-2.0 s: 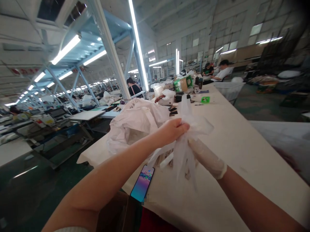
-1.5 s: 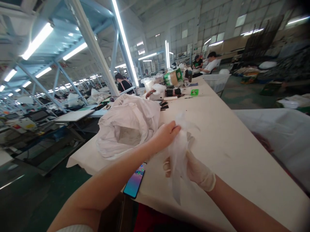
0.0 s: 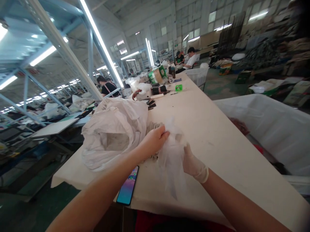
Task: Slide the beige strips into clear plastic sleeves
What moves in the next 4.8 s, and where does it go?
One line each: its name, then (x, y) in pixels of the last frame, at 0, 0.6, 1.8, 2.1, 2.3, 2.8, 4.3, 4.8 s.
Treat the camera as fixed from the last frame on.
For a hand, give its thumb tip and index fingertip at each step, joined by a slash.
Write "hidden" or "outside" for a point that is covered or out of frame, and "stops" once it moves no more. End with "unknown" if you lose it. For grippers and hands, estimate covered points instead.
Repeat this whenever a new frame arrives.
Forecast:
bunch of clear plastic sleeves: (171, 155) (170, 159) (212, 171) (201, 175) (199, 180) (199, 173) (198, 181) (199, 178)
left hand: (169, 133)/(165, 138) (168, 137)/(163, 142) (170, 154)/(171, 154) (181, 159)/(181, 154) (180, 160)/(180, 152) (189, 171)/(189, 157) (184, 155)/(188, 154) (187, 147)/(188, 143)
right hand: (183, 145)/(165, 151) (163, 163)/(161, 164) (211, 162)/(215, 162) (195, 165)/(193, 167) (193, 169)/(190, 171) (194, 164)/(190, 169) (195, 175)/(196, 187) (197, 172)/(188, 175)

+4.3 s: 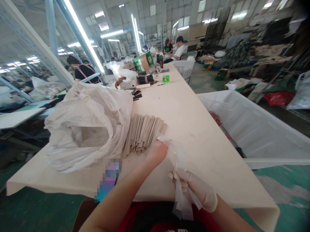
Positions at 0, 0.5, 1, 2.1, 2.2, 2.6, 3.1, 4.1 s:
bunch of clear plastic sleeves: (179, 174) (180, 171) (183, 170) (198, 147) (200, 143) (195, 141) (193, 153) (203, 150)
beige strip: hidden hidden hidden (177, 152) (178, 157) (173, 157) (177, 154) (187, 155)
beige strip: hidden hidden hidden (169, 147) (173, 149) (169, 152) (173, 152) (179, 157)
beige strip: hidden hidden hidden (166, 147) (169, 151) (166, 155) (171, 155) (177, 158)
left hand: (168, 149)/(171, 148) (171, 140)/(172, 136) (170, 144)/(173, 140) (168, 160)/(165, 164) (169, 165)/(167, 167) (166, 165)/(164, 167) (170, 163)/(169, 163) (180, 163)/(177, 166)
right hand: (177, 170)/(177, 181) (179, 166)/(170, 170) (185, 167)/(184, 174) (194, 135)/(193, 143) (192, 136)/(192, 143) (185, 141)/(183, 141) (186, 144)/(188, 154) (199, 144)/(199, 154)

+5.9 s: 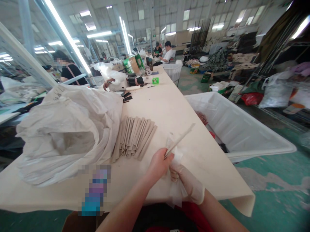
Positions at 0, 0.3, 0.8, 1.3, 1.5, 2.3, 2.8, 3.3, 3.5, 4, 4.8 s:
bunch of clear plastic sleeves: (175, 171) (178, 165) (175, 168) (176, 164) (177, 164) (194, 153) (198, 144) (186, 152) (179, 153) (181, 156) (184, 159)
beige strip: (173, 146) (164, 135) (166, 130) (156, 126) (155, 125) (169, 151) (176, 164) (172, 157) (172, 149) (173, 153) (169, 143)
beige strip: (172, 146) (163, 136) (165, 132) (155, 128) (154, 127) (166, 151) (172, 163) (164, 158) (163, 153) (166, 159) (172, 154)
left hand: (172, 155)/(170, 159) (165, 144)/(165, 148) (166, 139)/(163, 142) (160, 134)/(159, 138) (159, 133)/(158, 136) (167, 152)/(170, 156) (170, 174)/(173, 181) (168, 165)/(167, 170) (164, 161)/(161, 168) (166, 163)/(163, 170) (174, 160)/(173, 162)
right hand: (168, 162)/(172, 171) (179, 157)/(172, 166) (174, 161)/(171, 169) (176, 156)/(177, 166) (178, 159)/(181, 168) (189, 139)/(190, 149) (192, 135)/(191, 139) (175, 151)/(169, 155) (171, 153)/(167, 160) unknown

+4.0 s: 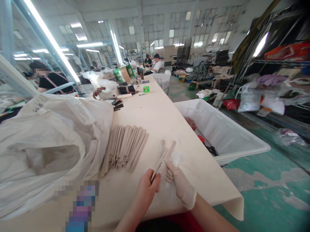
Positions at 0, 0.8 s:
beige strip: (164, 162) (159, 153)
beige strip: (157, 169) (162, 163)
left hand: (157, 174)/(154, 182) (165, 170)/(164, 172)

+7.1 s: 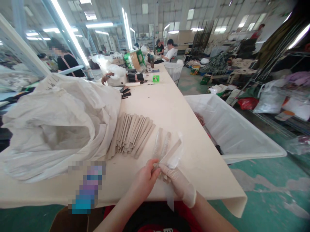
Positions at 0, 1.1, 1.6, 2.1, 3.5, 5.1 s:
bunch of clear plastic sleeves: (172, 171) (186, 161) (180, 160) (174, 166) (194, 153) (183, 156)
beige strip: (168, 155) (180, 150) (172, 146) stops
left hand: (158, 170)/(157, 164) (166, 161)/(165, 167) (172, 152)/(171, 151) (171, 151)/(169, 156) (152, 176)/(150, 182) (162, 166)/(162, 173)
right hand: (164, 161)/(160, 164) (182, 146)/(178, 151) (176, 154)/(171, 153) (167, 163)/(168, 167) (187, 145)/(192, 150) (176, 149)/(169, 151)

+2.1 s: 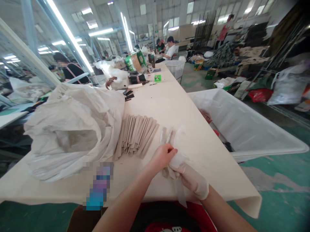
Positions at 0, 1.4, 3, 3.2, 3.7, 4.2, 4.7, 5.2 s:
bunch of clear plastic sleeves: (178, 164) (198, 151) (186, 154) (187, 157) (189, 156) (185, 172) (185, 171) (180, 172)
left hand: (174, 149)/(173, 154) (156, 174)/(155, 180) (166, 165)/(166, 171) (167, 163)/(166, 171) (168, 150)/(168, 148) (179, 161)/(180, 156) (165, 144)/(166, 148) (169, 149)/(169, 155)
right hand: (170, 161)/(172, 166) (191, 143)/(196, 148) (179, 147)/(173, 150) (180, 150)/(176, 156) (186, 148)/(183, 148) (176, 166)/(176, 167) (182, 162)/(174, 169) (177, 164)/(172, 178)

